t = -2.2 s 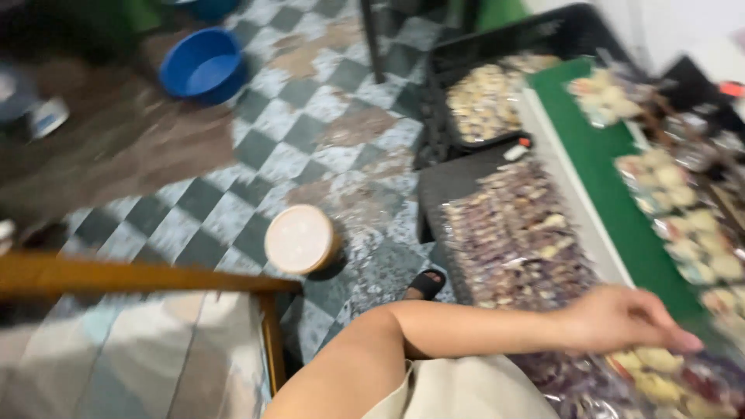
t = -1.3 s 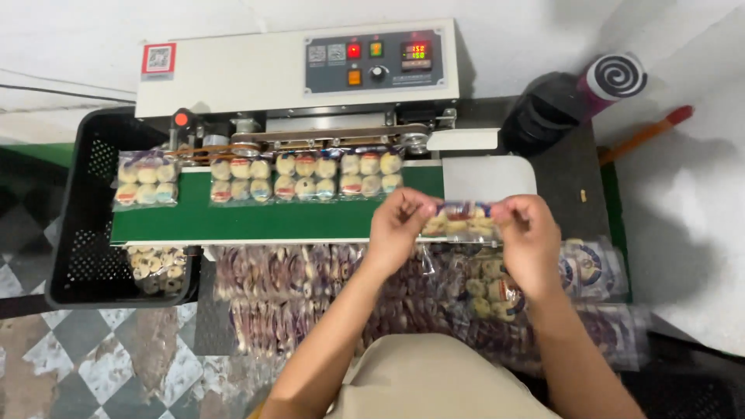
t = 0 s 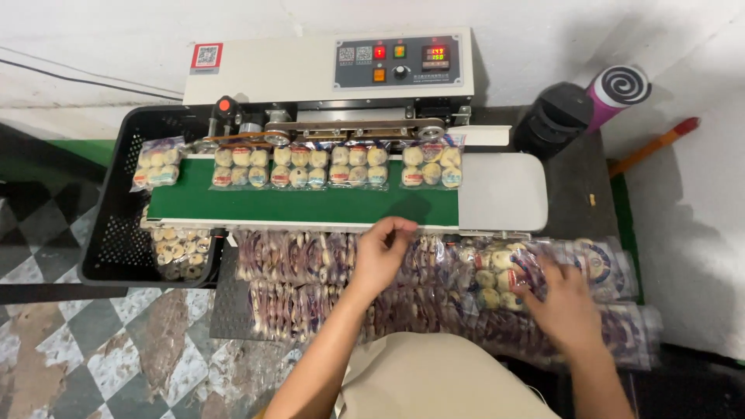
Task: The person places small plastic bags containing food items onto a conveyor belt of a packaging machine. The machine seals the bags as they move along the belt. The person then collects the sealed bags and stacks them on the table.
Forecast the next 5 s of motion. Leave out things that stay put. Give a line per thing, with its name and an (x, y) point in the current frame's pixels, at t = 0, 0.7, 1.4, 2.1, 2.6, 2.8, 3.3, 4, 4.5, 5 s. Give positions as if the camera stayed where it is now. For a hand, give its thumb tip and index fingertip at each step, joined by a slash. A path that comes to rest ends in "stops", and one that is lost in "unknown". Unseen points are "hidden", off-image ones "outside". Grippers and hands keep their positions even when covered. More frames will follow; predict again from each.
clear bag of round cookies: (509, 277) (520, 282) (488, 216) (475, 163) (452, 139) (439, 149) (376, 151) stops
clear bag of round cookies: hidden hidden (510, 268) (510, 268) (510, 268) (510, 268) (519, 276) (489, 278) (455, 264) (472, 201)
left hand: (405, 232)/(415, 228) (498, 283)/(487, 236) (437, 216)/(454, 204) (449, 182)/(441, 179) (414, 172)/(410, 164) (398, 207)/(400, 205) (410, 274)/(410, 269) (479, 265)/(476, 251) (435, 239)/(419, 244) (443, 210)/(444, 188)
right hand: (515, 285)/(541, 256) (518, 270)/(533, 272) (505, 211)/(508, 208) (497, 179)/(505, 180) (479, 129)/(481, 131) (471, 138)/(478, 141) (532, 302)/(567, 281) (506, 262)/(523, 262) (495, 233)/(512, 238) (495, 213)/(499, 194)

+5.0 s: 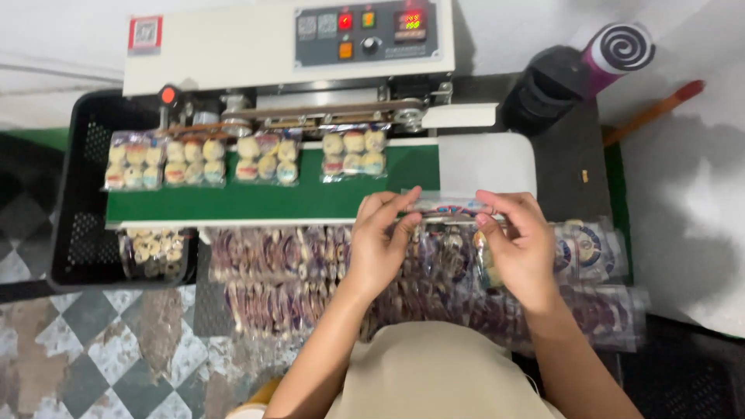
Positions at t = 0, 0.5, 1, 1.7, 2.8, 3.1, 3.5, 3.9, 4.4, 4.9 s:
clear bag of round cookies: (448, 209) (469, 146) (426, 138) (352, 152) stops
clear bag of round cookies: (491, 262) (491, 262) (491, 262) (506, 261) (452, 239) (457, 217) (474, 169) (426, 136) (335, 151) (335, 151)
left hand: (420, 214)/(419, 191) (435, 139)/(424, 137) (389, 184)/(395, 181) (376, 193)/(379, 190) (411, 225)/(422, 213) (428, 210)/(426, 200) (438, 153)/(424, 151) (399, 187)/(401, 181) (366, 252)/(354, 237) (428, 267)/(430, 254)
right hand: (477, 214)/(480, 194) (501, 127)/(501, 132) (463, 116)/(468, 118) (529, 272)/(541, 271) (479, 220)/(474, 216) (484, 211)/(482, 202) (498, 145)/(499, 152) (449, 113)/(455, 117) (544, 229)/(552, 231) (537, 272)/(546, 270)

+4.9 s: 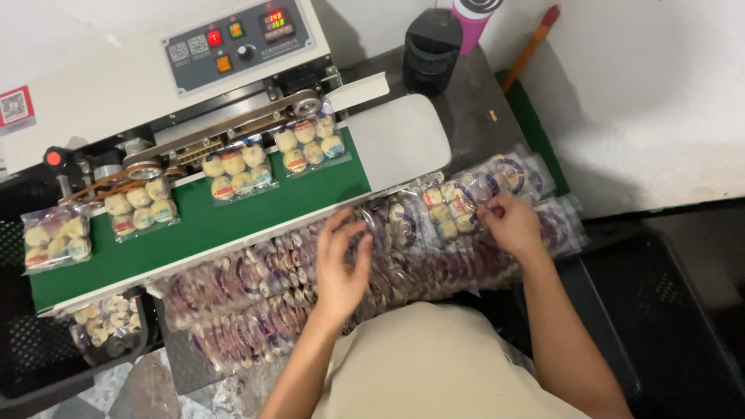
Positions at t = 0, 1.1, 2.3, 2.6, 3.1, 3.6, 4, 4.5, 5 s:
clear bag of round cookies: (456, 207) (371, 228) (336, 114) (297, 144) stops
clear bag of round cookies: hidden hidden hidden hidden (476, 198) (483, 196) (380, 242) (367, 213) (368, 210)
left hand: (368, 236)/(365, 222) (341, 227)/(338, 214) (305, 126)/(294, 133) (291, 179)/(291, 179) (280, 196)/(287, 193) (280, 202)/(285, 196) (387, 229)/(383, 211) (344, 187)/(354, 185) (376, 211)/(369, 208)
right hand: (480, 213)/(489, 208) (409, 194)/(398, 175) (366, 79)/(369, 86) (366, 86)/(370, 88) (483, 194)/(508, 182) (503, 188)/(513, 191) (396, 195)/(407, 188) (370, 193)/(376, 183) (371, 192)/(370, 194)

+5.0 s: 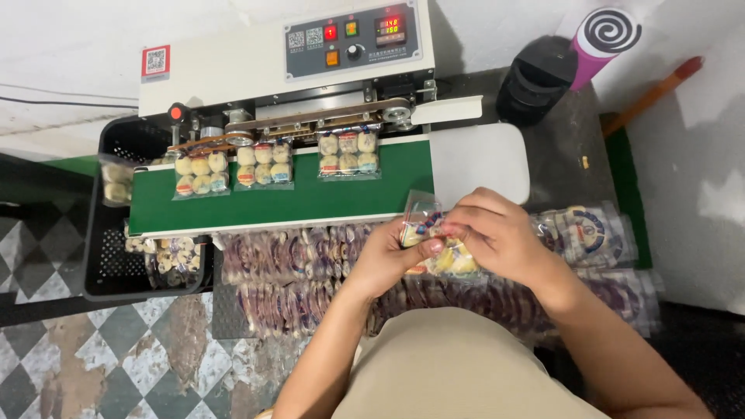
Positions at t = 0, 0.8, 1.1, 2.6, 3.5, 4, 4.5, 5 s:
clear bag of round cookies: (440, 242) (417, 261) (385, 253) (417, 141) (310, 212) stops
left hand: (442, 239)/(434, 233) (412, 217)/(392, 233) (378, 223)/(386, 207) (361, 172)/(354, 167) (232, 342)/(228, 337) (278, 321)/(269, 301) (264, 335)/(249, 301) (246, 348)/(242, 320)
right hand: (444, 221)/(442, 223) (450, 214)/(462, 210) (453, 208)/(459, 202) (447, 104)/(454, 106) (328, 299)/(331, 296) (240, 340)/(273, 299) (251, 301)/(294, 271) (272, 284)/(298, 284)

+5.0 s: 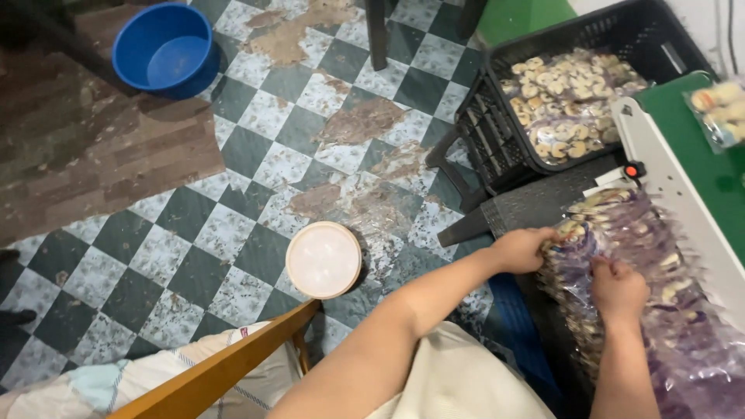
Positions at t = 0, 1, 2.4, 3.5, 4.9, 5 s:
stack of cookie bags: (576, 256) outside hidden hidden outside outside
clear bag of round cookies: hidden hidden (740, 362) outside outside outside
left hand: (536, 257)/(560, 241) outside outside outside outside outside
right hand: (598, 257)/(602, 282) outside (743, 349)/(715, 339) outside outside outside

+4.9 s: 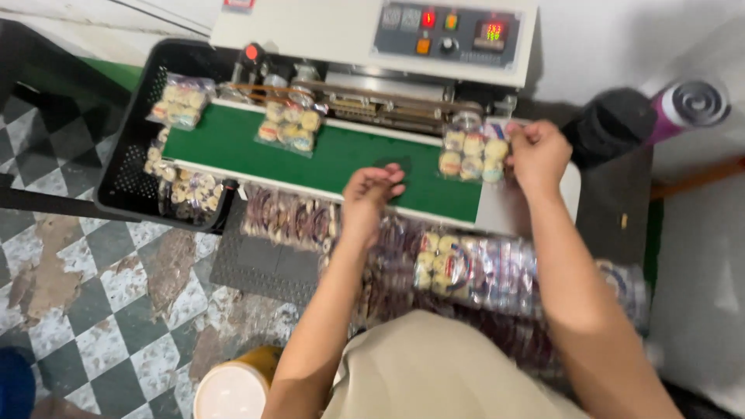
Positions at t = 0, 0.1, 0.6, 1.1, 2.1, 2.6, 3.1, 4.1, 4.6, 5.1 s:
clear bag of round cookies: (475, 151) (471, 152) (347, 128) stops
clear bag of round cookies: (445, 263) (445, 263) (447, 268) (441, 291) (193, 316) outside outside (484, 239) (516, 156) (477, 146)
left hand: (387, 177)/(387, 174) (364, 197)/(363, 193) (410, 260)/(409, 245) (286, 340)/(288, 336) outside outside outside (456, 229)/(460, 218) (484, 134)/(468, 134) (472, 239)/(485, 234)
right hand: (510, 131)/(517, 136) (518, 139)/(527, 143) (470, 255)/(483, 235) (469, 252)/(469, 236) (184, 277)/(168, 270) (128, 418)/outside (247, 379)/(251, 372) (518, 232)/(519, 221) (557, 136)/(556, 141) (524, 124)/(525, 131)

